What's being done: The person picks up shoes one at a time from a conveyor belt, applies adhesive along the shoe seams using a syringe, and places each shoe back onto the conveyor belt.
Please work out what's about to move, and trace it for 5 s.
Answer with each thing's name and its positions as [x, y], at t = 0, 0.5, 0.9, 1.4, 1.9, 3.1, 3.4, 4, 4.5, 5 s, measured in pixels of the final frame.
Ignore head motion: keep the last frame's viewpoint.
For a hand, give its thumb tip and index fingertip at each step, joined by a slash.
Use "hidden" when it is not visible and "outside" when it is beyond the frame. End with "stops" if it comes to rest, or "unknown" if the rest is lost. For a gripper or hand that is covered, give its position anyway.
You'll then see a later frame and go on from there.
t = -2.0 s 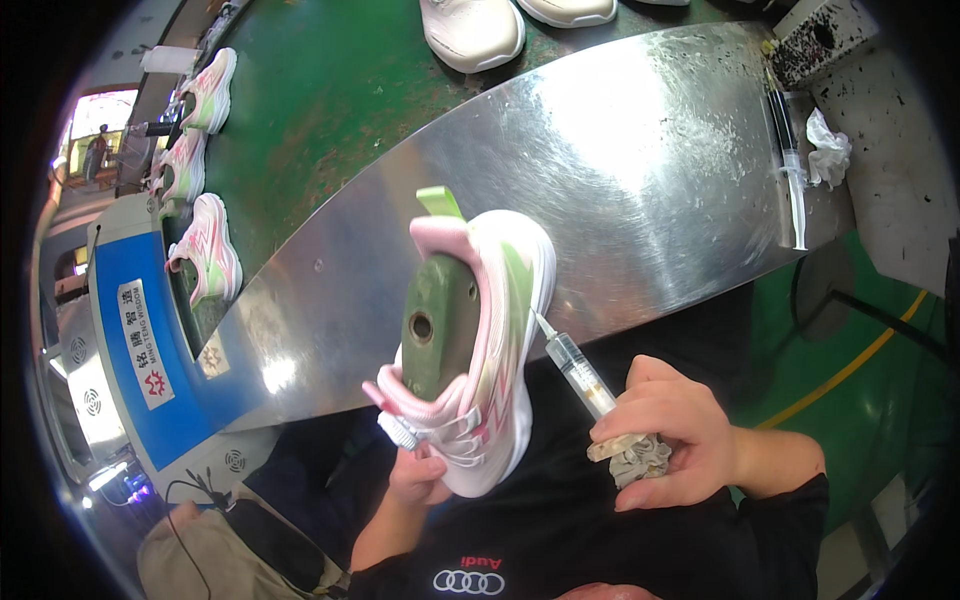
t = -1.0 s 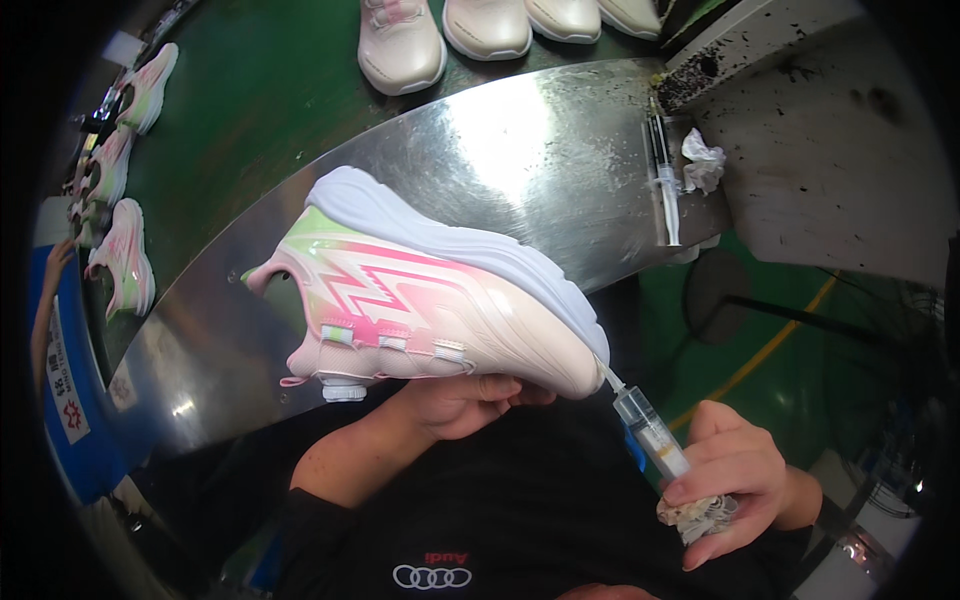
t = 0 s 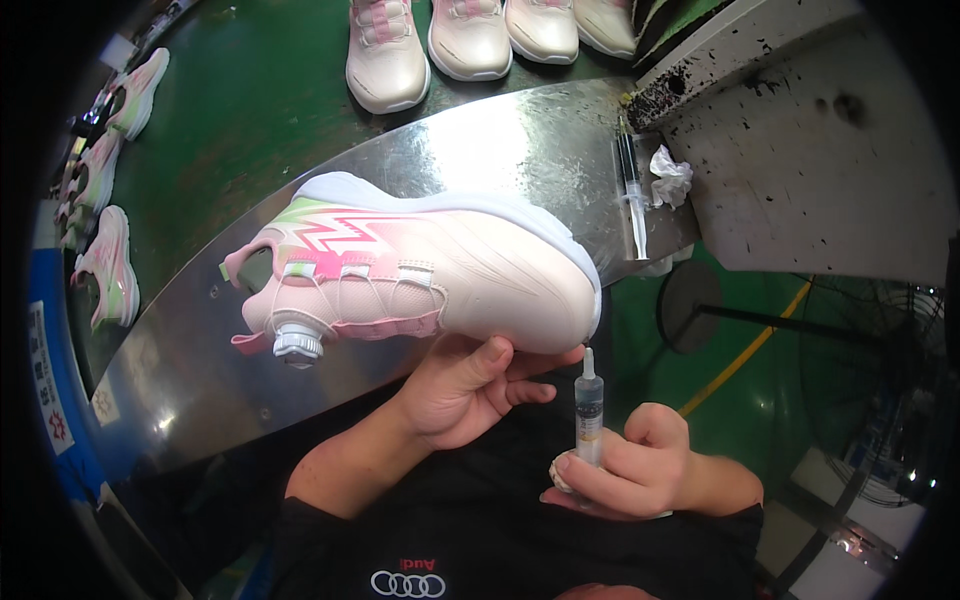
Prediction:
pink and white sneaker: [427, 273] [421, 266] [394, 291] [275, 310] [304, 303] [284, 308] [291, 316] [289, 317] [285, 316] [296, 316]
syringe with cloth-wrapped plunger: [588, 424] [579, 418] [630, 430] [562, 301] [555, 270] [367, 200] [361, 202] [357, 198] [356, 200] [524, 185]
left hand: [494, 336]/[546, 308] [494, 330]/[547, 309] [464, 373]/[512, 332] [164, 334]/[185, 301] [188, 253]/[224, 226] unknown
right hand: [563, 476]/[569, 465] [559, 456]/[561, 450] [575, 485]/[595, 478] [541, 388]/[552, 332] [560, 355]/[551, 279] [384, 303]/[377, 188] [383, 306]/[373, 188] [378, 305]/[370, 187] [376, 307]/[369, 187] [549, 307]/[537, 170]

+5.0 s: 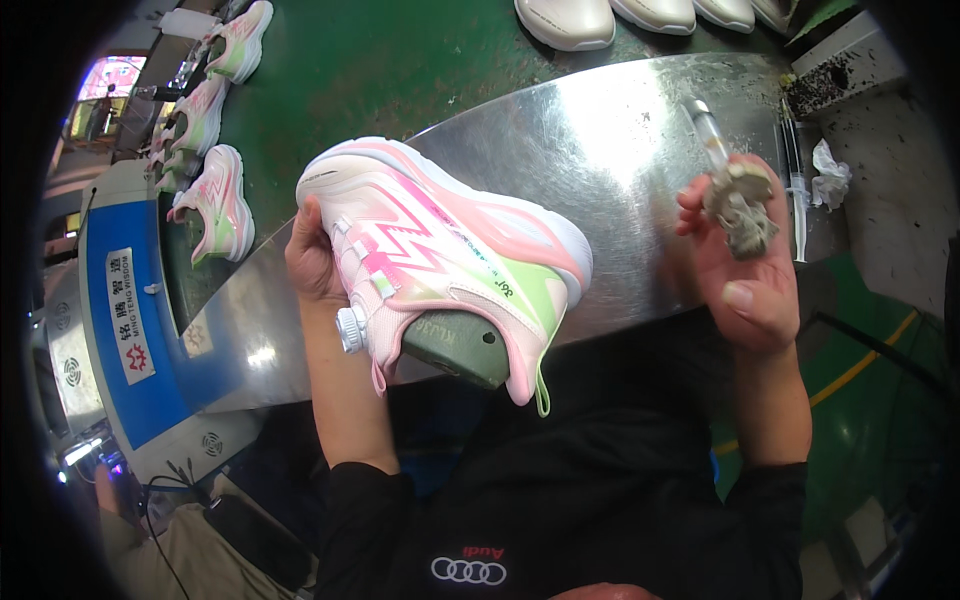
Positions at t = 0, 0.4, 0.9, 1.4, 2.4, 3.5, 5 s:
pink and white sneaker: [442, 262] [460, 273] [466, 17] outside stops
pink and white sneaker: [214, 206] [214, 206] [214, 206] [214, 206] [286, 273] [416, 250] [459, 264]
syringe with cloth-wrapped plunger: [720, 162] [720, 183] [710, 182] [722, 186] [708, 199] [697, 205] [689, 265]
left hand: [312, 200]/[347, 172] [334, 338]/[362, 302] [418, 145]/[452, 130] [214, 260]/[244, 250] [297, 327]/[323, 340] [277, 192]/[343, 144] [422, 258]/[385, 138]
right hand: [733, 297]/[728, 147] [704, 269]/[713, 203] [695, 264]/[700, 202] [701, 269]/[706, 210] [685, 255]/[700, 207] [672, 264]/[686, 192] [883, 520]/[763, 305]

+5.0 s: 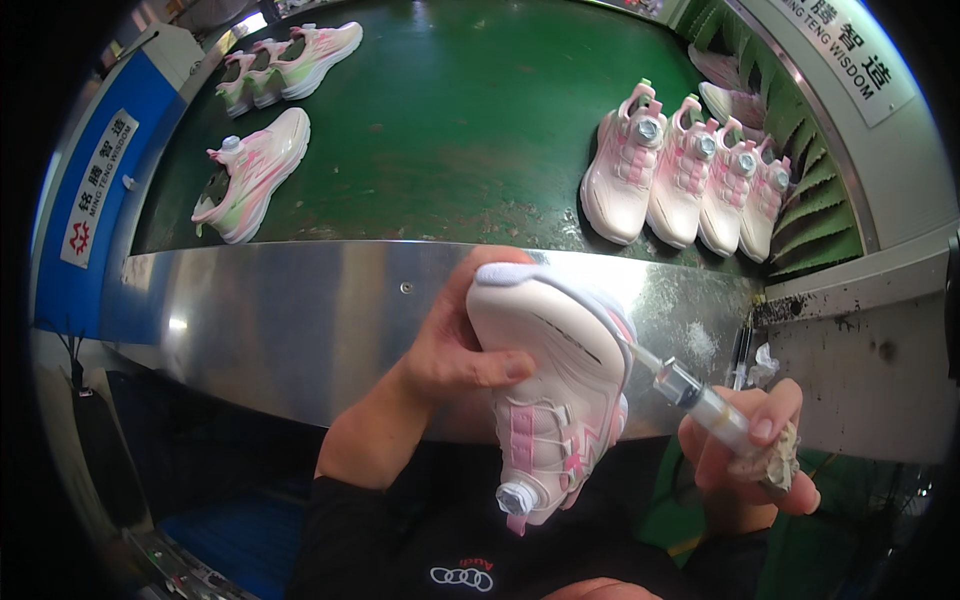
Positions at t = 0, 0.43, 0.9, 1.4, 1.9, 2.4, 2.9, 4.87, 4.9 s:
pink and white sneaker: [552, 382] [550, 402] [548, 406] [535, 394] [524, 366] [511, 353] [506, 349] [419, 382] [424, 387]
syringe with cloth-wrapped plunger: [717, 415] [691, 418] [681, 416] [682, 404] [660, 400] [641, 417] [637, 458] [591, 451] [590, 451]
left hand: [525, 368]/[524, 257] [530, 423]/[541, 300] [526, 429]/[539, 303] [509, 394]/[514, 272] [472, 332]/[486, 239] [447, 280]/[485, 233] [422, 247]/[481, 236] [289, 393]/[321, 376] [299, 406]/[327, 386]
right hand: [809, 513]/[752, 432] [811, 512]/[735, 441] [820, 492]/[727, 431] [796, 488]/[722, 422] [747, 484]/[688, 420] [706, 492]/[656, 433] [691, 531]/[654, 477] [596, 521]/[598, 478] [596, 522]/[598, 479]

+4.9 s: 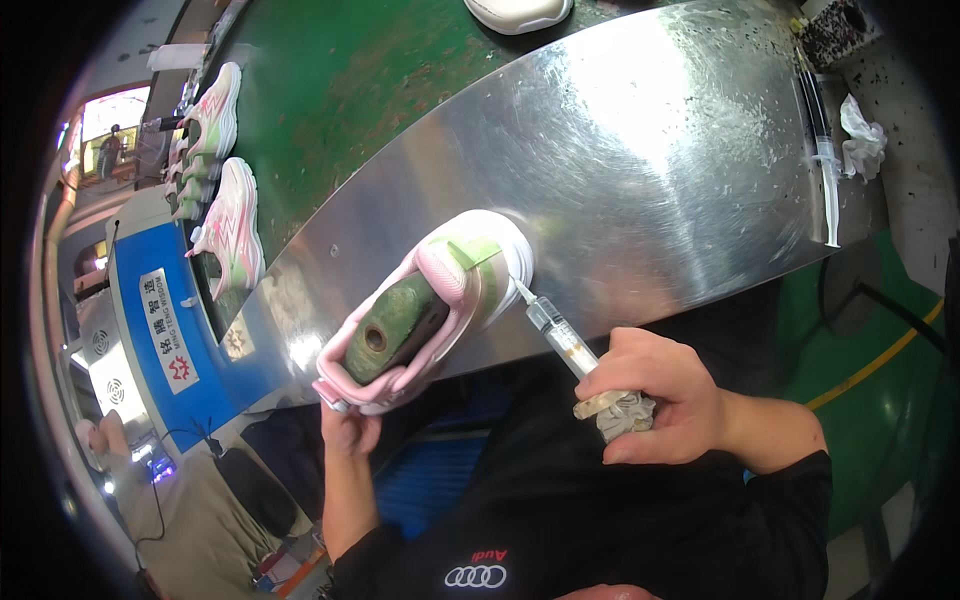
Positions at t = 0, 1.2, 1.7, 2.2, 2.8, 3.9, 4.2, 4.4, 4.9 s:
pink and white sneaker: [427, 310] [503, 314] [534, 300] [524, 280] [507, 261] [430, 255] [439, 272] [415, 288] [411, 291]
syringe with cloth-wrapped plunger: [574, 352] [711, 519] [756, 511] [729, 476] [720, 453] [748, 249] [607, 168] [525, 149] [482, 162]
left hand: [325, 383]/[355, 349] [568, 437]/[615, 374] [617, 389]/[659, 332] [622, 360]/[694, 322] [610, 346]/[684, 303] [290, 220]/[337, 176] [302, 229]/[327, 200] [302, 230]/[322, 211] [300, 237]/[326, 209]
right hand: [599, 458]/[584, 398] outside/[696, 578] outside/[724, 579] [680, 532]/[692, 530] [683, 499]/[683, 508] [734, 363]/[742, 253] [602, 337]/[607, 178] [530, 307]/[537, 140] [502, 301]/[499, 148]

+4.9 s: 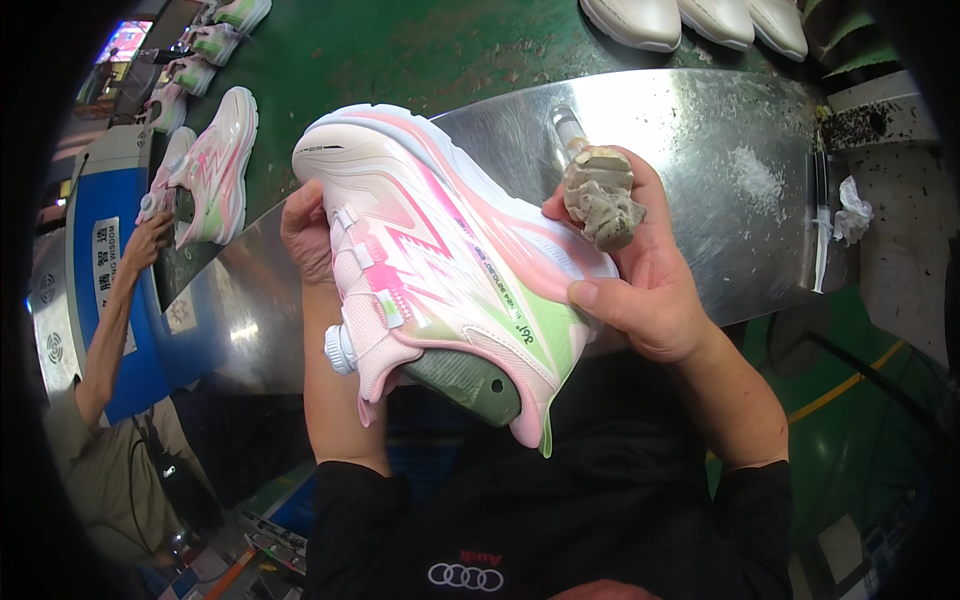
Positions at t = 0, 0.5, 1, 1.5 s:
syringe with cloth-wrapped plunger: [581, 156] [576, 152] [571, 152] [634, 138]
right hand: [576, 293]/[587, 149] [575, 291]/[581, 147] [570, 293]/[579, 144] [639, 281]/[635, 126]

